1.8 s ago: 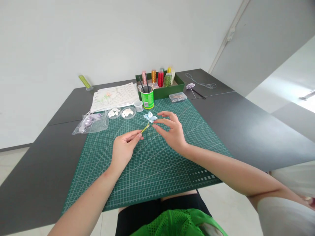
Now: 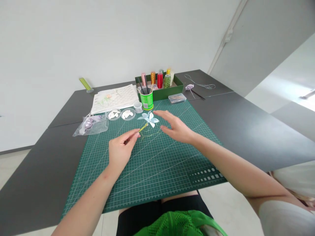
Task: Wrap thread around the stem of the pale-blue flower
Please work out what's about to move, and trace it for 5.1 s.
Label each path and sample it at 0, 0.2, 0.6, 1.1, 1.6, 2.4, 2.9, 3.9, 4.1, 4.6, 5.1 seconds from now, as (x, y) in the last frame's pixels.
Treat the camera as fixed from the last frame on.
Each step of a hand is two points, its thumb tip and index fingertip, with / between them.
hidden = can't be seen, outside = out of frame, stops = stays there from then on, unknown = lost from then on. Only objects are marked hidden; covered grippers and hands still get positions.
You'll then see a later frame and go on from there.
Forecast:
pale-blue flower with green stem: (149, 122) (153, 126) (120, 109) (133, 114) (151, 123) (152, 125) (167, 143) (154, 127) (149, 123) (146, 121) (150, 126)
long yellow-green thread: (146, 135) (159, 132) (187, 124) (210, 114) (208, 116) (204, 119) (209, 119) (210, 120) (209, 120) (209, 120) (206, 120)
left hand: (137, 134)/(139, 131) (139, 135)/(141, 131) (117, 124)/(117, 119) (125, 128)/(126, 123) (138, 135)/(140, 131) (137, 135)/(139, 135) (151, 145)/(150, 146) (139, 137)/(141, 135) (135, 134)/(137, 132) (134, 133)/(135, 133) (136, 134)/(138, 137)
right hand: (160, 126)/(151, 115) (147, 143)/(142, 141) (194, 99)/(201, 106) (224, 88)/(222, 96) (142, 150)/(133, 135) (151, 144)/(146, 146) (158, 130)/(151, 129) (152, 140)/(150, 140) (152, 142)/(148, 142) (152, 153)/(148, 153) (154, 158)/(149, 158)

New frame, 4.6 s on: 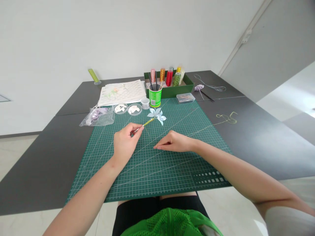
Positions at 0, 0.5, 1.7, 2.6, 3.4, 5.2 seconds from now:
pale-blue flower with green stem: (155, 117) (158, 122) (173, 146) (156, 121) (159, 122) (160, 122)
left hand: (141, 128)/(142, 128) (143, 129)/(144, 132) (156, 143)/(157, 145) (148, 130)/(149, 128) (150, 131)/(151, 130) (146, 131)/(147, 130)
right hand: (158, 149)/(153, 149) (161, 154)/(155, 154) (166, 126)/(159, 126) (169, 116)/(165, 127) (155, 140)/(151, 140) unknown

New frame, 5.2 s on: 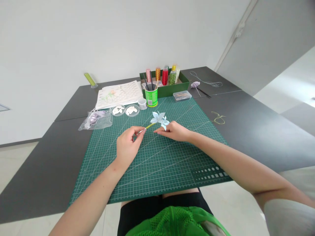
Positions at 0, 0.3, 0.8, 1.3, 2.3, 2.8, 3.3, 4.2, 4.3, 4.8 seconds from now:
pale-blue flower with green stem: (157, 121) (150, 116) (147, 116) (164, 130) (176, 148) (171, 136) (163, 128) (160, 125) (161, 124) (162, 123)
left hand: (143, 131)/(144, 130) (139, 127)/(140, 125) (137, 127)/(139, 126) (149, 138)/(151, 137) (159, 148)/(160, 148) (154, 141)/(155, 140) (148, 135)/(150, 133) (151, 134)/(152, 133) (152, 135)/(152, 132) (151, 134)/(151, 135)

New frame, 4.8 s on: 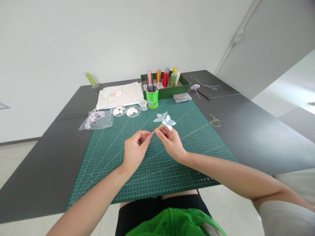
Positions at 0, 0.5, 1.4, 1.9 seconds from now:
pale-blue flower with green stem: (163, 124) (163, 124) (162, 122) (153, 116)
left hand: (152, 135)/(151, 135) (153, 136)/(150, 136) (155, 135)/(158, 142) (148, 131)/(152, 136)
right hand: (155, 130)/(156, 134) (154, 130)/(156, 137) (154, 131)/(158, 135) (157, 136)/(153, 140)

